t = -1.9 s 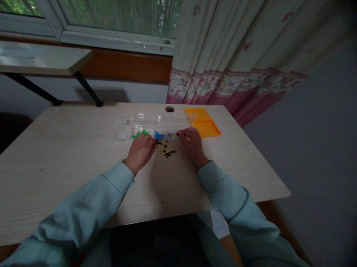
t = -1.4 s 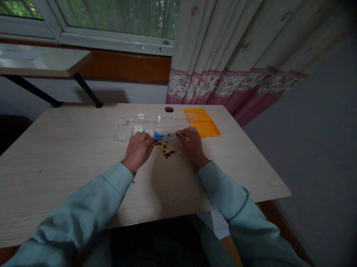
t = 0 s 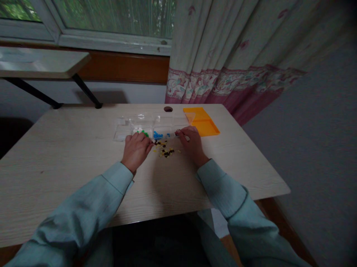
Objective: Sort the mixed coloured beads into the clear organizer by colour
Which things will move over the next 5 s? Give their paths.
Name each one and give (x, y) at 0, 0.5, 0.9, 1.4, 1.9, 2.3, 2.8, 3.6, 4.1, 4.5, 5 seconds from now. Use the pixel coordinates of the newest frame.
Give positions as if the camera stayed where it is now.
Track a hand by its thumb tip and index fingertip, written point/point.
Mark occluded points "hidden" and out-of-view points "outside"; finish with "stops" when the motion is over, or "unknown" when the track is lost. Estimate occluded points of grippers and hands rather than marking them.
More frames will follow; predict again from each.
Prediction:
small dark brown bead: hidden (154, 140) (154, 140) (155, 142) (187, 128) hidden hidden hidden hidden hidden hidden
small dark brown bead: hidden hidden hidden hidden hidden hidden hidden (153, 141) (156, 141) (156, 142) (179, 130)
right hand: (178, 132)/(176, 135) (173, 136)/(170, 137) (157, 145)/(155, 142) (158, 146)/(155, 145) (189, 127)/(188, 128) (187, 129)/(184, 127) (186, 128)/(182, 129) (169, 139)/(166, 138) (158, 146)/(156, 144) (159, 146)/(157, 145) (180, 130)/(179, 131)

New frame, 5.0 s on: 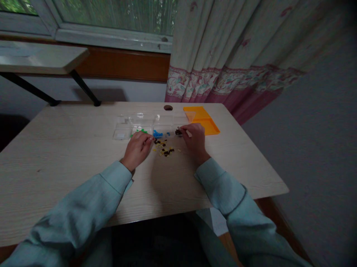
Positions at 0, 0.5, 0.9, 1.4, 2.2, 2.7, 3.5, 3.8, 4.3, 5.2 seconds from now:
left hand: (152, 139)/(154, 140) (151, 142)/(154, 139) (153, 145)/(155, 141) (155, 146)/(155, 143) (155, 141)/(155, 142) (156, 139)/(154, 147) (150, 140)/(151, 139) (153, 143)/(153, 140) (154, 144)/(154, 143) (156, 139)/(155, 145)
right hand: (180, 129)/(179, 130) (186, 127)/(185, 128) (185, 127)/(184, 129) (185, 127)/(183, 129) (169, 138)/(167, 136) (159, 146)/(155, 145) (186, 127)/(184, 129) (187, 126)/(183, 127) (186, 126)/(182, 128) (160, 146)/(156, 139)

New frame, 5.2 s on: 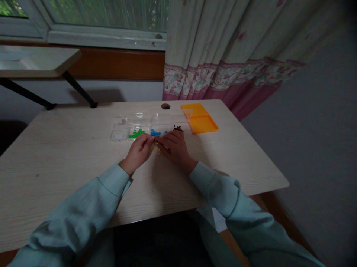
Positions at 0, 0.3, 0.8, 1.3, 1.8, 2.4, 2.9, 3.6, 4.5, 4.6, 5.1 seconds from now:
small dark brown bead: (154, 139) (154, 140) (177, 127) hidden hidden hidden hidden hidden hidden hidden hidden
small dark brown bead: hidden hidden hidden hidden hidden (156, 142) (155, 141) (155, 142) (156, 141) (157, 141) (180, 128)
left hand: (153, 139)/(153, 144) (153, 139)/(153, 146) (147, 137)/(148, 143) (149, 140)/(150, 140) (153, 143)/(156, 141) (157, 145)/(156, 143) (156, 143)/(154, 143) (155, 147)/(155, 145) (154, 141)/(155, 144) (152, 140)/(153, 142) (150, 142)/(154, 138)
right hand: (157, 145)/(153, 139) (158, 146)/(155, 143) (177, 127)/(177, 128) (186, 124)/(184, 125) (181, 125)/(179, 127) (180, 126)/(178, 128) (178, 127)/(177, 129) (178, 127)/(176, 129) (159, 146)/(157, 143) (161, 143)/(159, 140) (183, 126)/(183, 127)

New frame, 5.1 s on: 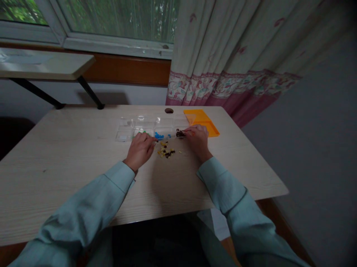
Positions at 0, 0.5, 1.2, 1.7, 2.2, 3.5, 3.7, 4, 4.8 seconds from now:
left hand: (153, 145)/(157, 141) (152, 144)/(157, 141) (153, 144)/(155, 142) (159, 147)/(156, 144) (158, 142)/(157, 144) (156, 141)/(158, 145) (158, 144)/(159, 144) (166, 153)/(166, 148) (163, 153)/(164, 150)
right hand: (185, 131)/(185, 131) (186, 129)/(184, 131) (182, 131)/(181, 133) (182, 131)/(180, 133) (169, 141)/(167, 139) (186, 129)/(186, 133) (187, 129)/(185, 131) (180, 131)/(178, 135) (178, 132)/(178, 136)

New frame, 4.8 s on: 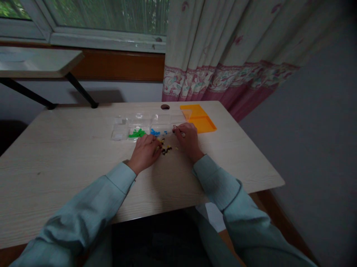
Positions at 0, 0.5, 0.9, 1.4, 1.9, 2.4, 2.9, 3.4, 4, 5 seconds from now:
small dark brown bead: hidden hidden hidden (157, 146) (158, 145) (156, 139) (157, 140) (170, 130) hidden hidden
left hand: (160, 150)/(161, 147) (158, 146)/(158, 145) (159, 150)/(158, 146) (157, 148)/(157, 146) (157, 145)/(157, 146) (154, 139)/(154, 142) (155, 138)/(155, 144) (152, 136)/(155, 136) (155, 141)/(157, 140) (160, 150)/(161, 149)
right hand: (175, 128)/(174, 132) (175, 128)/(174, 132) (175, 129)/(174, 133) (175, 129)/(174, 132) (174, 129)/(173, 133) (160, 143)/(157, 138) (160, 143)/(157, 140) (172, 130)/(171, 129) (182, 127)/(182, 127) (180, 127)/(179, 128)

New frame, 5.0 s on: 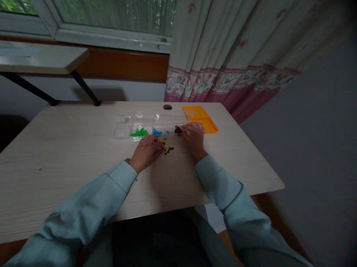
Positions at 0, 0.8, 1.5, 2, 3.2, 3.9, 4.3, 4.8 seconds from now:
small dark brown bead: (163, 146) (159, 141) (183, 128) hidden hidden hidden hidden hidden
small dark brown bead: hidden hidden hidden (164, 144) (161, 144) (159, 139) (166, 133) (182, 127)
left hand: (161, 150)/(163, 148) (158, 141)/(158, 142) (157, 142)/(161, 138) (158, 146)/(163, 141) (161, 146)/(160, 146) (157, 138)/(157, 143) stops
right hand: (182, 127)/(181, 128) (164, 143)/(161, 141) (185, 126)/(185, 128) (183, 127)/(182, 129) (178, 128)/(178, 131) (162, 143)/(158, 141) (170, 135)/(167, 135) (183, 126)/(182, 128)

